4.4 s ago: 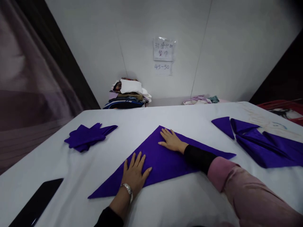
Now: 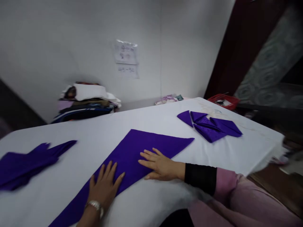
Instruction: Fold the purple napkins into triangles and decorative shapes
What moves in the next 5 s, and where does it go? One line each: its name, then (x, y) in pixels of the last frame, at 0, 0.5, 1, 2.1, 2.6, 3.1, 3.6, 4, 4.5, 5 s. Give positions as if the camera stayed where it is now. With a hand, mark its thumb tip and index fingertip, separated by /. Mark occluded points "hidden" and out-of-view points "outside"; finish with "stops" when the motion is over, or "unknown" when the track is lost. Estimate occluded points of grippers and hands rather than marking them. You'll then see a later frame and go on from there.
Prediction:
large purple triangular napkin: (135, 158) (135, 158) (135, 158) (135, 158) (135, 158) (138, 159) (138, 159) (131, 165) (139, 158) (138, 159)
left hand: (116, 181)/(120, 168) (124, 175)/(117, 165) (124, 175)/(118, 164) (98, 190)/(90, 179) outside/(35, 223) outside outside outside outside/(76, 220) outside
right hand: (146, 181)/(139, 161) (162, 155)/(158, 145) unknown

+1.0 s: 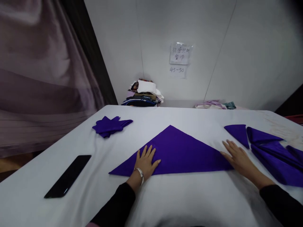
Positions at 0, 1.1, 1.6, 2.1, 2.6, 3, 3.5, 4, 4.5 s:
left hand: (160, 160)/(155, 148) (141, 160)/(136, 149) (109, 161)/(111, 159) (113, 174)/(113, 173) (111, 173)/(112, 175) (109, 172)/(111, 172) (136, 189)/(127, 171) (113, 171)/(112, 168) (114, 165)/(114, 169)

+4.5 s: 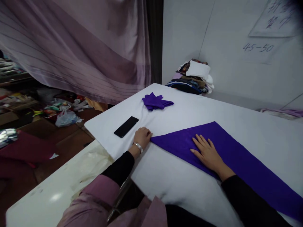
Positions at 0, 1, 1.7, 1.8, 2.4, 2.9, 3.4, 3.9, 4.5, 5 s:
left hand: (152, 133)/(152, 136) (149, 137)/(150, 139) (150, 138)/(149, 140) (150, 138)/(149, 141) (155, 139)/(153, 139) (156, 141)/(154, 140) (155, 138)/(152, 141) (155, 137)/(150, 142) (151, 136)/(150, 137) (185, 157)/(185, 141)

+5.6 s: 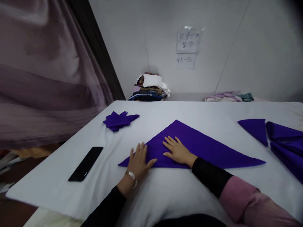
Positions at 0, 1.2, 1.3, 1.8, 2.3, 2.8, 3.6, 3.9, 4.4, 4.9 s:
left hand: (156, 160)/(148, 146) (167, 156)/(162, 143) (166, 156)/(161, 142) (159, 156)/(162, 149) (157, 156)/(161, 150) (165, 155)/(161, 142) (169, 156)/(162, 143) stops
right hand: (163, 155)/(162, 143) (164, 150)/(163, 139) (167, 148)/(166, 137) unknown

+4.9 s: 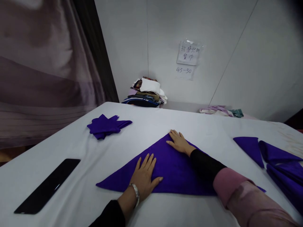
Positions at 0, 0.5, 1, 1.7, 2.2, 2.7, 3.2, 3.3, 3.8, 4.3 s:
left hand: (162, 177)/(157, 159) (165, 181)/(159, 160) (163, 182)/(158, 160) (156, 173)/(151, 155) (154, 168)/(148, 153) (144, 170)/(139, 155) (153, 176)/(148, 159) (153, 176)/(149, 159) (152, 175)/(148, 158) (150, 174)/(147, 157)

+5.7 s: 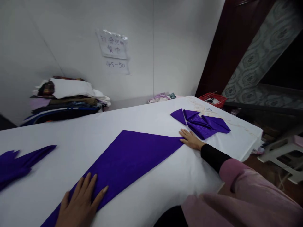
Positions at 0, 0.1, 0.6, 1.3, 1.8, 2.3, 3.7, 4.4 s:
large purple triangular napkin: (127, 160) (127, 160) (127, 160) (127, 160) (127, 170) (126, 172) (124, 173) (128, 170)
right hand: (181, 140)/(179, 133) (180, 140)/(179, 132) (154, 175)/(146, 161) (158, 174)/(149, 160) (158, 174)/(149, 161) (158, 173)/(149, 162) outside outside

